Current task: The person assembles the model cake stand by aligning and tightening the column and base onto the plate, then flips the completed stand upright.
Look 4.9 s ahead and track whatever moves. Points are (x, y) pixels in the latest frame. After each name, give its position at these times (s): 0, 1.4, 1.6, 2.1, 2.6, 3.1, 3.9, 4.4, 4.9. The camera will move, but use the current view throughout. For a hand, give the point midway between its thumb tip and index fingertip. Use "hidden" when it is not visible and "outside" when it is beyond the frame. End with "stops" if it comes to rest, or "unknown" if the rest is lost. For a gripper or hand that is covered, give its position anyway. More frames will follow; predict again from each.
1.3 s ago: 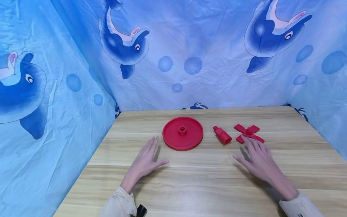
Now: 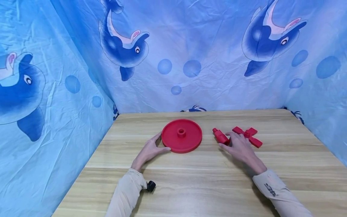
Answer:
red cylindrical column: (221, 136) (215, 131) (211, 130) (201, 128) (194, 128) (189, 128) (184, 127) stops
right hand: (221, 140) (218, 131) (213, 131) (202, 127) (195, 127) (190, 127) (180, 121) (177, 121) (176, 121)

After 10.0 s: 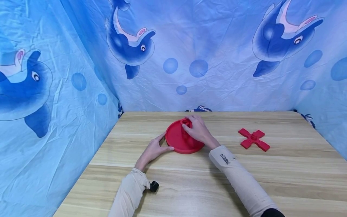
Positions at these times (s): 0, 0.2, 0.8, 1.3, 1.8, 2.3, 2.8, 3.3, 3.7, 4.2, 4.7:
right hand: (181, 121) (181, 122) (181, 121) (181, 121) (181, 121) (181, 122) (184, 122) (203, 125) (219, 128) (237, 128) (253, 131)

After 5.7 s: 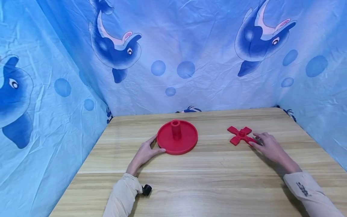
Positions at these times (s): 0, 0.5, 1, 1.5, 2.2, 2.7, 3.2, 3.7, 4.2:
red cross-shaped base: (241, 135) (241, 135) (241, 135) (240, 135) (237, 131) (231, 128) (225, 127) (217, 128) (210, 129)
right hand: (250, 140) (250, 142) (251, 143) (251, 141) (248, 137) (243, 133) (236, 131) (228, 131) (221, 132)

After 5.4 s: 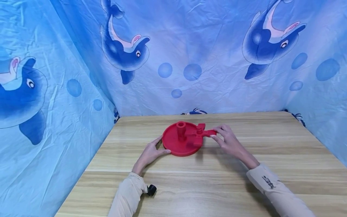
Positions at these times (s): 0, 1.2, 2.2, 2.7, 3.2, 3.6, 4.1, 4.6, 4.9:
red cross-shaped base: (200, 133) (184, 131) (180, 121) stops
right hand: (208, 135) (194, 129) (187, 126) (186, 126) (185, 126) (184, 130) (181, 131) (187, 119) (188, 119)

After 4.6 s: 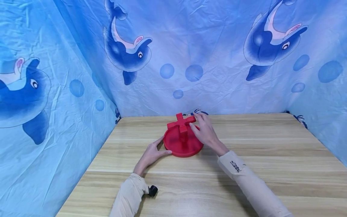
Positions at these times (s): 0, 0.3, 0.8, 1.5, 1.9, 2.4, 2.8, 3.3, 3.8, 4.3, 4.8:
right hand: (189, 120) (190, 120) (189, 127) (192, 122) (190, 122) (190, 124) (185, 130) (189, 127) (187, 129) (190, 124) (189, 126)

